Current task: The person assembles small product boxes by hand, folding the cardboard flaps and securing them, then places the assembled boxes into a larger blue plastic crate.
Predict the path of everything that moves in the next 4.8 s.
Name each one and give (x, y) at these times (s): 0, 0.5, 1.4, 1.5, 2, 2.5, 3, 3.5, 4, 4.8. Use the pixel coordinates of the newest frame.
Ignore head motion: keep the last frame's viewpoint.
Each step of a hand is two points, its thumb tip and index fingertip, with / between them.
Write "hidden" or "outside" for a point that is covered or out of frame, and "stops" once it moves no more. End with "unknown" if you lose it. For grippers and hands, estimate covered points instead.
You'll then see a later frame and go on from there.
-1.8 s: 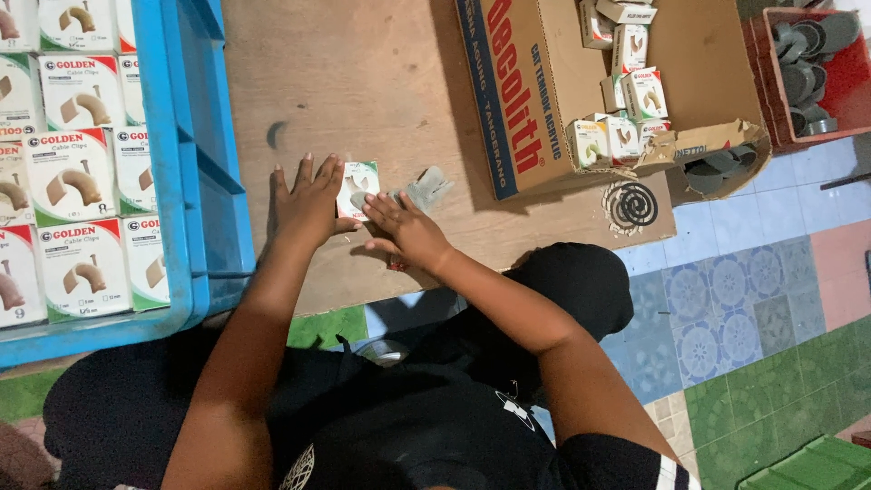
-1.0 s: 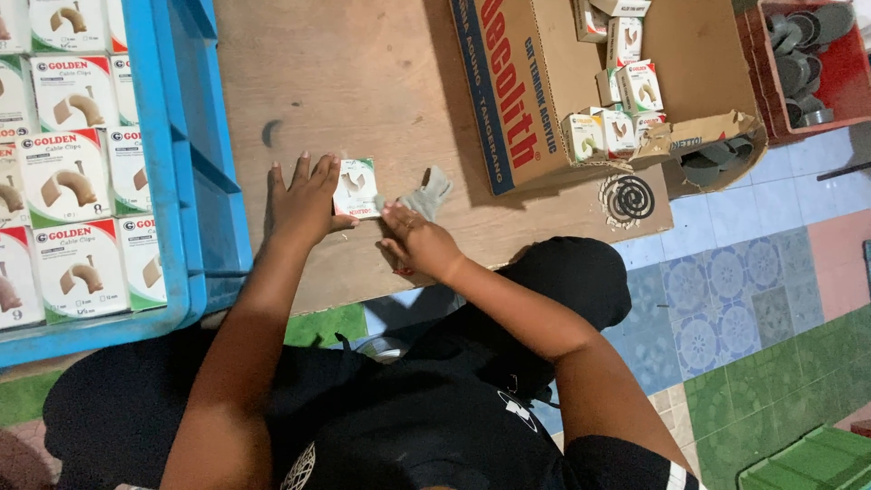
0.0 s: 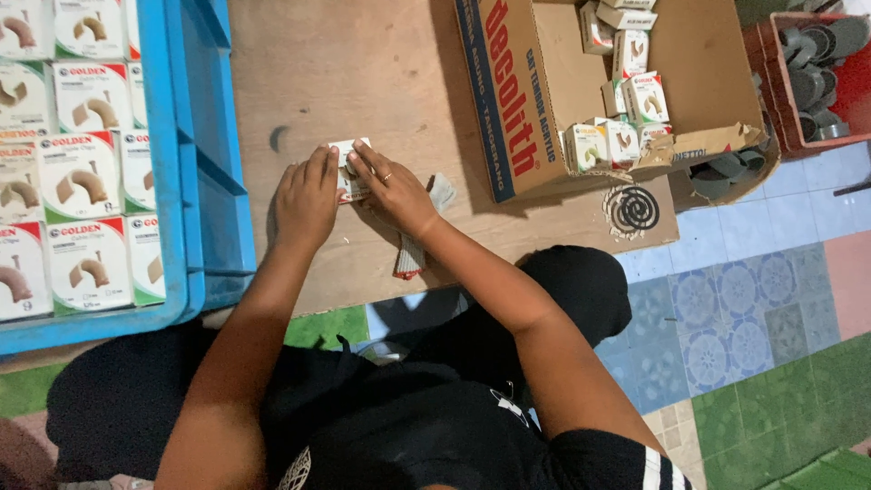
small white Golden cable clips box: (351, 170) (353, 172) (352, 184) stops
grey work glove with red cuff: (418, 229) (418, 229) (417, 226) (417, 224) (411, 219) (414, 217) (404, 213) (405, 214) (402, 213) (395, 207)
left hand: (340, 189)/(334, 149) (339, 178)/(337, 170) (345, 217)/(348, 190) (348, 218)/(348, 192) (351, 215)/(348, 188) (355, 216)/(344, 180) (358, 218)/(339, 172) (351, 221)/(336, 169) (351, 225)/(338, 169) (348, 221)/(328, 160)
right hand: (372, 195)/(351, 154) (368, 184)/(372, 148) (387, 210)/(383, 182) (384, 226)/(386, 199) (379, 209)/(373, 192) (357, 232)/(361, 184) (354, 233)/(362, 181) (371, 247)/(357, 213) (359, 236)/(353, 206) (340, 218)/(341, 174)

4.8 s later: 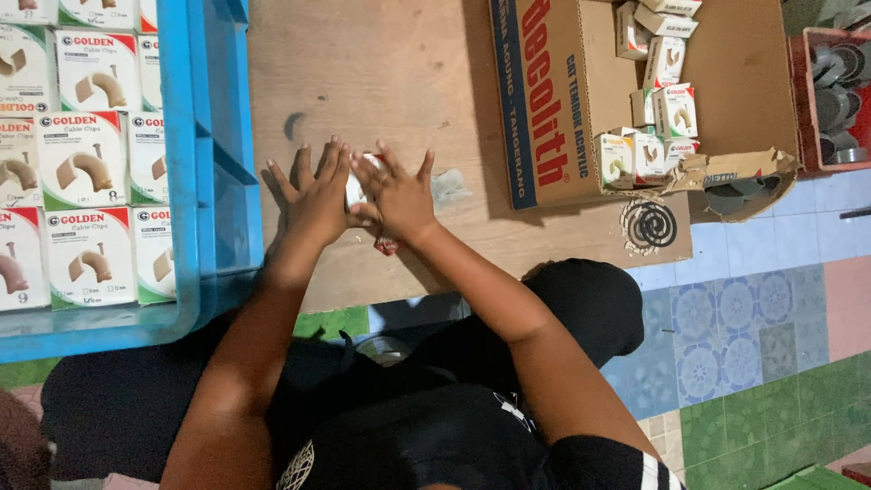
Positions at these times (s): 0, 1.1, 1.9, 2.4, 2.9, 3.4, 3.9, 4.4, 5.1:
right hand: (350, 211)/(353, 165) (362, 201)/(378, 158) (369, 210)/(380, 166) (366, 244)/(354, 206) (354, 216)/(354, 177) (362, 191)/(369, 151) (365, 198)/(377, 155) (377, 239)/(377, 193) (355, 199)/(357, 158)

